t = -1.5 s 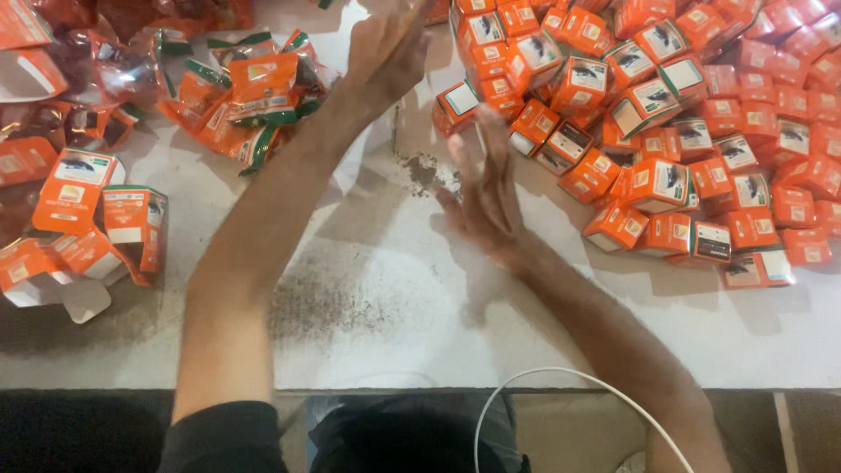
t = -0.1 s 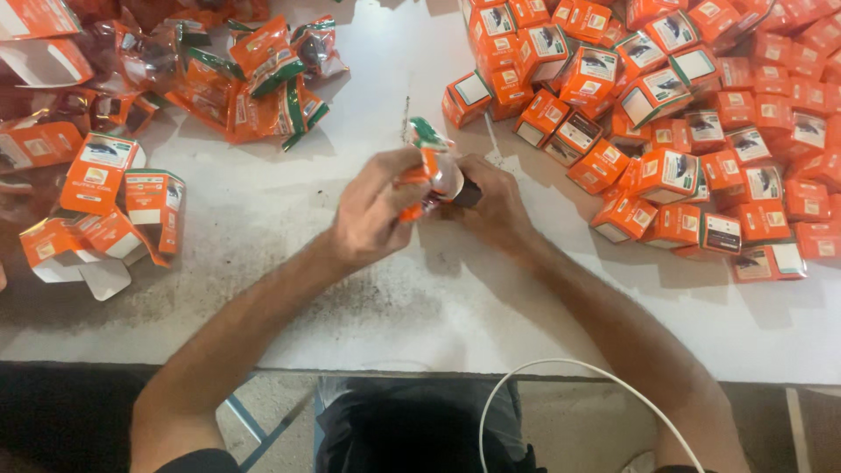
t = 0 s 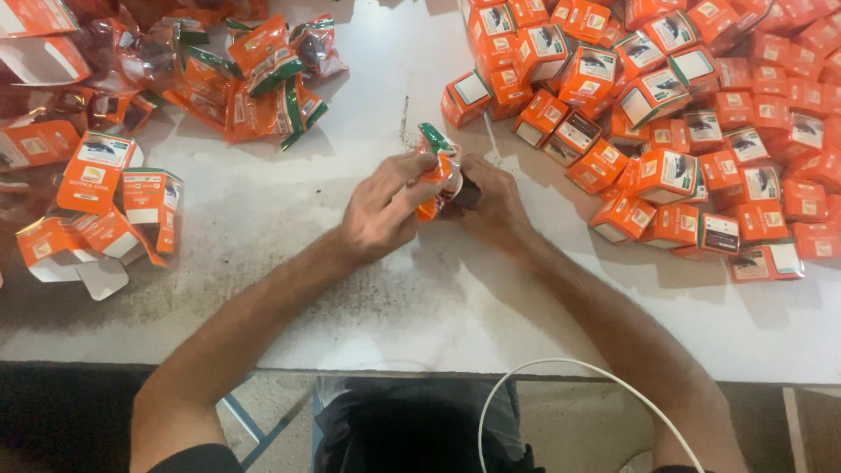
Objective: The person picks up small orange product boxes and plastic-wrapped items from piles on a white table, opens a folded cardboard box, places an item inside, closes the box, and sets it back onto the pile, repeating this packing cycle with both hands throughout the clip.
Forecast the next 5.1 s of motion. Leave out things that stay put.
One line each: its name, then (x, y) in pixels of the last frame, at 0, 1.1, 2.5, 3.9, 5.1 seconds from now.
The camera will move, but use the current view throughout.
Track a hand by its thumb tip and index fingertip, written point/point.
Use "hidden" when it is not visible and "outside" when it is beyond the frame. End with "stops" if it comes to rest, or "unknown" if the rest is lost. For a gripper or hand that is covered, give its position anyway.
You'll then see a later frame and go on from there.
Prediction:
small orange product box: (453, 187) (439, 176) (435, 195) (419, 179) (490, 116)
orange and green plastic packet: (435, 168) (358, 145) (424, 192) hidden hidden
left hand: (420, 187)/(439, 172) (379, 179)/(338, 143) (429, 184)/(420, 171) (416, 175)/(421, 160) (440, 179)/(420, 117)
right hand: (438, 208)/(446, 175) (428, 199)/(464, 151) (432, 204)/(441, 158) (423, 215)/(430, 178) (475, 146)/(499, 102)

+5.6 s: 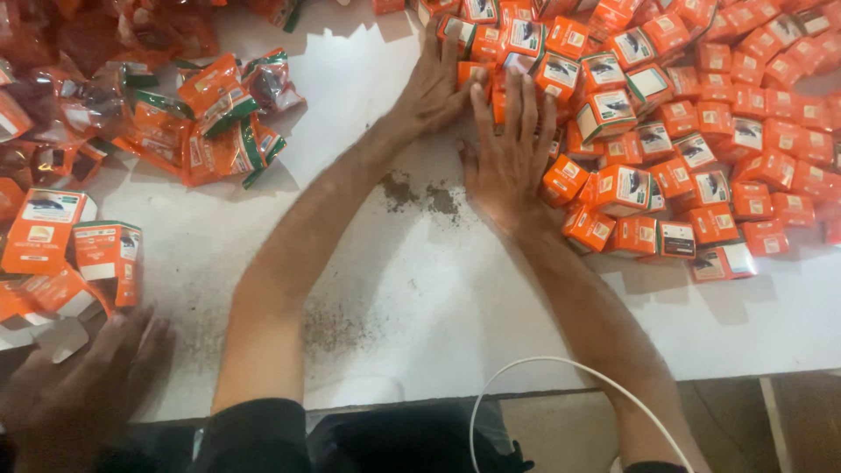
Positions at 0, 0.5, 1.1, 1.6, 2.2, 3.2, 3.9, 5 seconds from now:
small orange product box: hidden hidden (393, 184) (406, 203) (397, 208) (388, 204) (399, 214) (465, 105)
orange and green plastic packet: (234, 150) (234, 150) (221, 141) (275, 192) (400, 225) hidden hidden hidden
right hand: (462, 147)/(480, 85) (462, 140)/(514, 89) (391, 213)/(403, 156) (403, 238)/(406, 204) (406, 242)/(399, 207) (405, 237)/(398, 215) (404, 237)/(402, 199) (412, 189)/(412, 137)

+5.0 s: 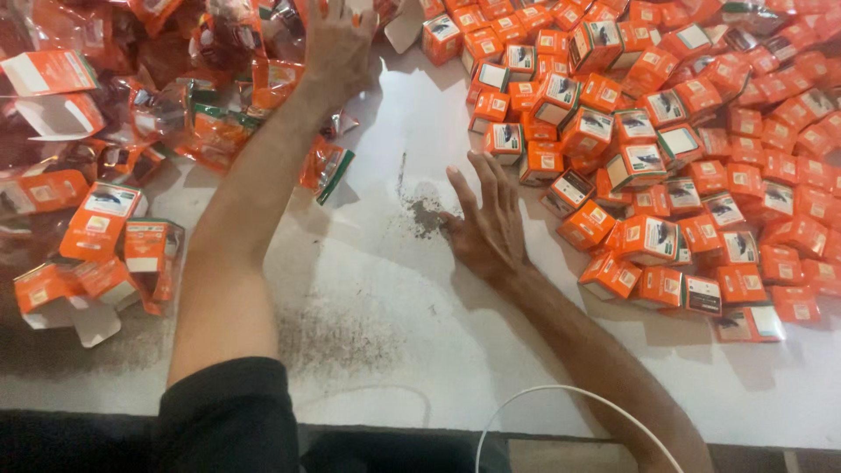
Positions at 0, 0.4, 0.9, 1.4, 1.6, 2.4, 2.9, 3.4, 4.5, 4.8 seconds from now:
orange and green plastic packet: (326, 168) (326, 168) (315, 237) (420, 243) (425, 236) (408, 235) hidden hidden hidden hidden
small orange product box: (392, 18) (408, 178) (414, 235) (432, 228) (425, 226) (412, 230) (422, 234) (424, 229) (551, 130) (551, 130)
orange and green plastic packet: (301, 185) (301, 185) (301, 185) (301, 185) (301, 185) (301, 185) (301, 185) (301, 185) (295, 184) (360, 210)
small orange product box: hidden (350, 98) (350, 98) (350, 98) (350, 98) (350, 98) (350, 98) (350, 98) (418, 224) (422, 226)
left hand: (379, 50)/(374, 15) (393, 208)/(392, 175) (334, 256)/(343, 225) (413, 252)/(424, 229) (421, 243)/(422, 223) (397, 228)/(411, 218) (410, 251)/(419, 226) (416, 259)/(417, 242) (329, 204)/(320, 172) (371, 227)/(366, 200)
right hand: (444, 218)/(452, 169) (422, 244)/(439, 180) (413, 258)/(421, 217) (429, 259)/(428, 225) (425, 264)/(425, 222) (432, 257)/(420, 221) (427, 252)/(438, 225) (426, 254)/(433, 210) (420, 244)/(431, 198) (422, 256)/(425, 217)

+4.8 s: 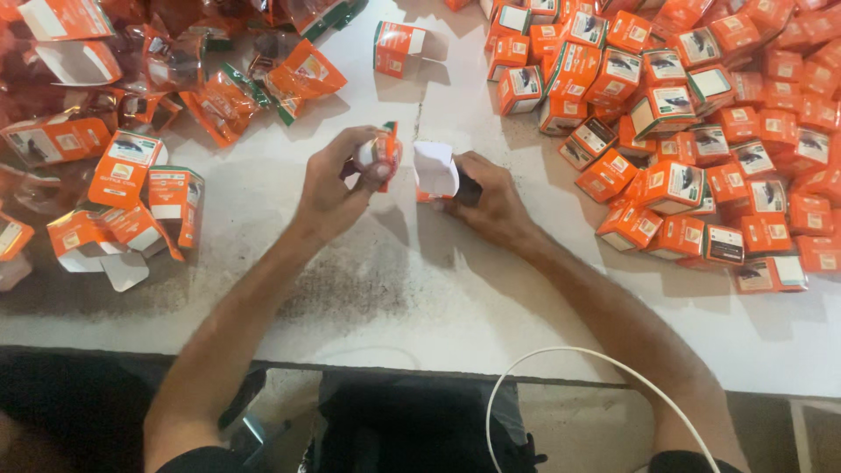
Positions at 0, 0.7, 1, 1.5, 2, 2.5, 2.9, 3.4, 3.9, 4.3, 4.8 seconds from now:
orange and green plastic packet: (377, 155) (440, 178) (440, 182) (439, 174) hidden hidden hidden hidden hidden hidden hidden
small orange product box: (439, 175) (444, 167) (440, 170) (431, 167) (434, 166) (451, 172) (444, 171) (538, 51) stops
small orange product box: (401, 50) (401, 50) (401, 50) (401, 50) (401, 50) (401, 50) (401, 50) (406, 49) (451, 154) (449, 168) (471, 176)
orange and green plastic packet: (302, 76) (302, 76) (302, 76) (302, 76) (302, 76) (302, 76) (302, 76) (302, 76) (311, 71) (344, 74) (468, 169)
left hand: (388, 173)/(383, 145) (427, 170)/(415, 143) (439, 165)/(436, 153) (430, 163)/(427, 155) (426, 161)/(428, 162) (436, 190)/(443, 165) (439, 203)/(437, 186) (425, 64)/(428, 13) (339, 89)/(307, 49) (347, 84)/(349, 54) (455, 183)/(468, 159)
right hand: (439, 205)/(442, 165) (436, 209)/(440, 174) (439, 211)/(442, 166) (439, 199)/(457, 153) (445, 197)/(448, 157) (450, 197)/(467, 163) (443, 194)/(458, 150) (454, 168)/(484, 106) (448, 176)/(456, 132) (444, 190)/(455, 148) (449, 189)/(458, 152)

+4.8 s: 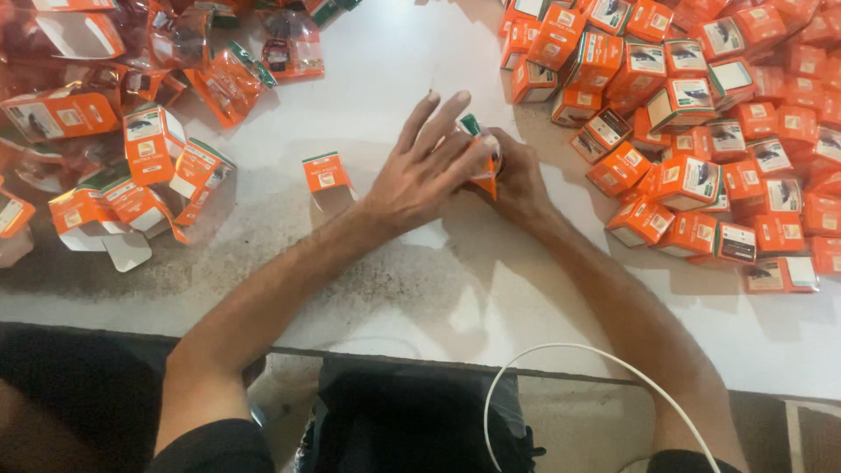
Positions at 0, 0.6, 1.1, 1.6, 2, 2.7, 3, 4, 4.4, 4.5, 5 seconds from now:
small orange product box: (484, 164) (472, 154) (459, 147) (447, 152) (449, 155) (457, 158) (570, 60) (531, 123) stops
orange and green plastic packet: (480, 158) (471, 180) (456, 151) (446, 155) hidden hidden hidden hidden hidden hidden hidden
small orange product box: (327, 177) (327, 177) (327, 177) (327, 177) (327, 177) (327, 177) (298, 182) (459, 157) (461, 158) (457, 152) (440, 159)
orange and green plastic packet: (289, 47) (289, 47) (289, 47) (289, 47) (289, 47) (289, 47) (289, 47) (369, 99) (446, 162) (447, 157) (440, 165)
left hand: (465, 171)/(481, 147) (463, 198)/(474, 197) (446, 149)/(435, 114) (428, 147)/(440, 140) (439, 145)/(450, 127) (450, 191)/(451, 170) (357, 183)/(315, 133) (380, 108)/(367, 83) (445, 184)/(446, 152) (444, 177)/(444, 154) (438, 159)/(432, 133)
right hand: (458, 178)/(468, 140) (458, 176)/(471, 139) (454, 180)/(469, 132) (458, 186)/(449, 144) (458, 183)/(463, 155) (459, 182)/(473, 143) (475, 137)/(528, 89) (447, 186)/(454, 149) (447, 193)/(452, 147) (448, 193)/(453, 146) (443, 191)/(462, 142)

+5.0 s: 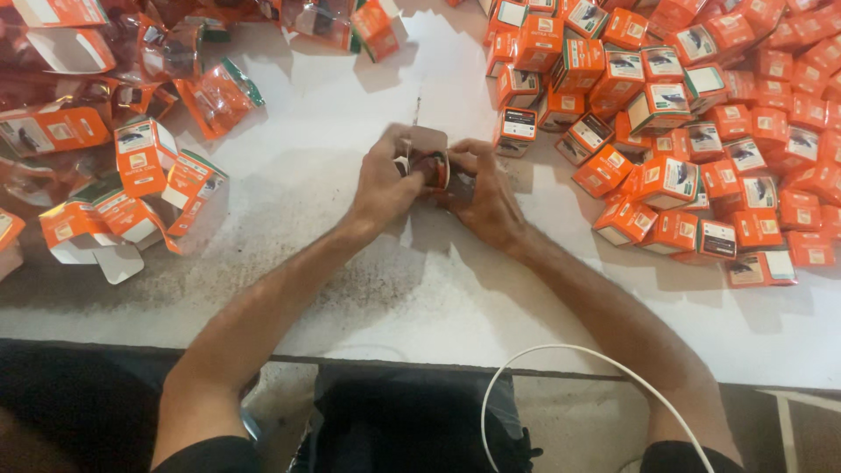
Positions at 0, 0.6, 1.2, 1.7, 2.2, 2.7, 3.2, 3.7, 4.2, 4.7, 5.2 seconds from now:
small orange product box: (428, 163) (433, 170) (446, 175) (474, 130) hidden hidden hidden hidden hidden hidden hidden
small orange product box: (377, 26) (377, 26) (377, 26) (377, 26) (454, 70) (445, 154) (461, 169) (451, 168) (434, 164) (431, 164) (437, 171)
orange and green plastic packet: (321, 21) (321, 21) (321, 21) (321, 21) (321, 21) (343, 40) (448, 165) (439, 169) (434, 172) hidden hidden
left hand: (428, 165)/(421, 140) (425, 158)/(426, 157) (430, 185)/(428, 174) (421, 157)/(414, 126) (461, 89)/(449, 52) (357, 60)/(360, 33) (436, 178)/(435, 159) (433, 170)/(434, 156) (423, 158)/(422, 154) (420, 152)/(421, 157) (428, 194)/(430, 169)
right hand: (433, 196)/(451, 148) (432, 195)/(437, 162) (441, 195)/(460, 157) (466, 144)/(498, 93) (463, 150)/(478, 104) (435, 184)/(441, 147) (438, 193)/(453, 171) (436, 199)/(447, 166) (434, 194)/(443, 149) (434, 195)/(441, 166) (441, 197)/(455, 137)

